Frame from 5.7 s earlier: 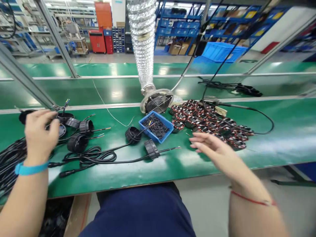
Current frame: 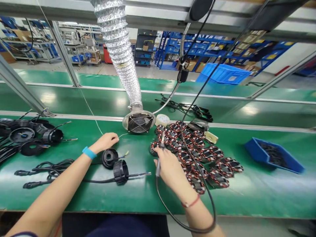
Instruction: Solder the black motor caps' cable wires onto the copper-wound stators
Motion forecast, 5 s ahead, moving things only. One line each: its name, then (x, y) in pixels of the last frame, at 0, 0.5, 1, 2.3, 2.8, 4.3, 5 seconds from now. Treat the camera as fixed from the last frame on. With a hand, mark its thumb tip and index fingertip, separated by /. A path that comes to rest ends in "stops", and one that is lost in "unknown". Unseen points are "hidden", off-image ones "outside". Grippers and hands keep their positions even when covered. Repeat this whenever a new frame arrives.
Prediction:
soldering iron: (159, 160) (155, 160) (134, 151) (142, 156) (152, 159) (163, 160) (162, 160)
copper-wound stator: (155, 147) (145, 150) (150, 150) (150, 150) (146, 151) stops
black motor cap with cable: (110, 158) (110, 158) (111, 153) (112, 151) (114, 146) (119, 143) (119, 142)
solder wire: (95, 120) (102, 125) (100, 119) (99, 124) (101, 123) (103, 120) (103, 119)
left hand: (118, 140)/(117, 144) (122, 150)/(124, 153) (118, 141)/(121, 145) (130, 151)/(131, 155) (133, 148)/(133, 152) (134, 146)/(135, 150) (134, 145)/(135, 149)
right hand: (157, 159)/(153, 150) (145, 157)/(144, 148) (129, 149)/(130, 140) (135, 151)/(138, 143) (149, 154)/(147, 143) (155, 156)/(153, 152) (155, 158)/(153, 153)

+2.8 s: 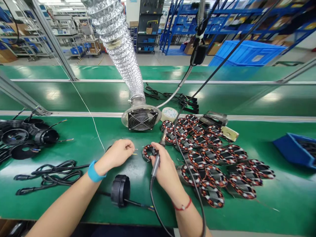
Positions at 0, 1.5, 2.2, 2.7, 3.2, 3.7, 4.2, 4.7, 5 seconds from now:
soldering iron: (157, 163) (169, 168) (169, 168) (171, 171) (172, 172) (170, 172) (170, 172) (164, 166) (151, 158)
black motor cap with cable: (110, 151) (116, 146) (116, 145) (116, 146) stops
right hand: (152, 156)/(150, 144) (160, 162)/(157, 156) (159, 163)/(157, 157) (157, 164)/(156, 156) (157, 165)/(157, 156) (155, 164)/(155, 155) (155, 164)/(155, 156) (153, 157)/(154, 144) (144, 154)/(144, 141)

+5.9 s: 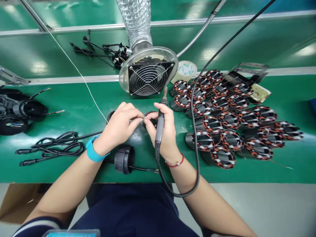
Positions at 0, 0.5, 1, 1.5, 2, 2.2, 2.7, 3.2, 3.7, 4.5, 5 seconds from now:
soldering iron: (160, 125) (164, 125) (158, 124) (189, 152) (181, 160) (180, 160) (180, 156) (167, 134) (157, 133) (162, 132) (160, 128)
right hand: (146, 121)/(153, 106) (149, 119)/(157, 106) (148, 119)/(152, 103) (173, 143)/(173, 132) (163, 146)/(167, 142) (162, 146)/(166, 141) (161, 146)/(168, 136) (153, 129)/(156, 114) (147, 127)/(149, 112) (147, 124)/(152, 111) (149, 122)/(148, 107)

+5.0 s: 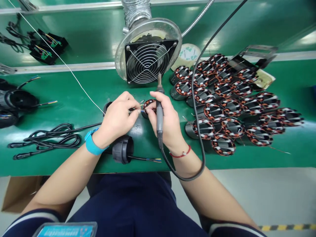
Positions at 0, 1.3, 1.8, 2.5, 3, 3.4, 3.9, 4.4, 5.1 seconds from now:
soldering iron: (159, 116) (183, 149) (182, 148) (185, 141) (174, 124) (157, 121) (154, 119) (158, 121) (157, 122)
copper-wound stator: (150, 109) (152, 109) (152, 109) (152, 109) (151, 109) (149, 109) (145, 115) hidden hidden
black motor cap with cable: (108, 109) (109, 108) (109, 108) (109, 108) (106, 108) (115, 113) (129, 120) (137, 126) (144, 133)
solder wire: (71, 70) (71, 78) (71, 79) (68, 77) (67, 73) (67, 79) stops
left hand: (137, 110)/(140, 114) (137, 111)/(138, 115) (138, 110)/(139, 114) (138, 109)/(139, 113) (134, 103)/(136, 106) (129, 104)/(129, 109) (150, 109)/(143, 113) (142, 115)/(135, 112) (150, 115)/(143, 116)
right hand: (148, 111)/(147, 94) (161, 138)/(169, 131) (161, 138)/(169, 131) (167, 128)/(170, 112) (158, 113)/(157, 99) (153, 115)/(147, 103) (153, 114)/(145, 103) (162, 117)/(157, 100) (158, 119)/(155, 104)

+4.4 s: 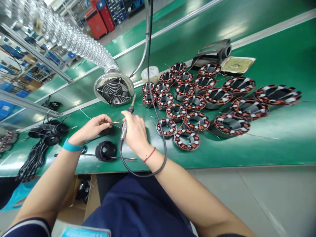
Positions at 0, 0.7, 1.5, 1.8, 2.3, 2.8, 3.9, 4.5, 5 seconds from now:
soldering iron: (125, 127) (124, 128) (128, 130) (129, 130) (128, 130) (144, 136) (127, 133) (129, 129) (129, 129)
copper-wound stator: hidden hidden (126, 127) (112, 122) (100, 112) stops
copper-wound stator: (166, 128) (166, 128) (166, 128) (166, 128) (166, 128) (166, 128) (124, 130) (127, 127) (127, 125)
black motor cap with cable: (104, 131) (110, 135) (106, 136) (93, 119) (89, 114) (92, 115) (87, 112) stops
solder wire: (85, 114) (85, 114) (85, 114) (85, 114) (85, 114) (85, 114) (66, 106) (68, 105) (69, 106)
left hand: (113, 125)/(112, 123) (118, 124)/(118, 125) (119, 127)/(116, 130) (99, 111)/(100, 114) (87, 114)/(91, 113) (89, 119)/(90, 119) (114, 123)/(114, 128) (115, 127)/(116, 133) (116, 130)/(118, 135)
right hand: (126, 124)/(121, 113) (124, 126)/(119, 116) (126, 128)/(120, 117) (126, 128)/(121, 117) (126, 126)/(121, 119) (140, 131)/(139, 125) (125, 135)/(117, 125) (125, 132)/(121, 120) (125, 131)/(121, 119)

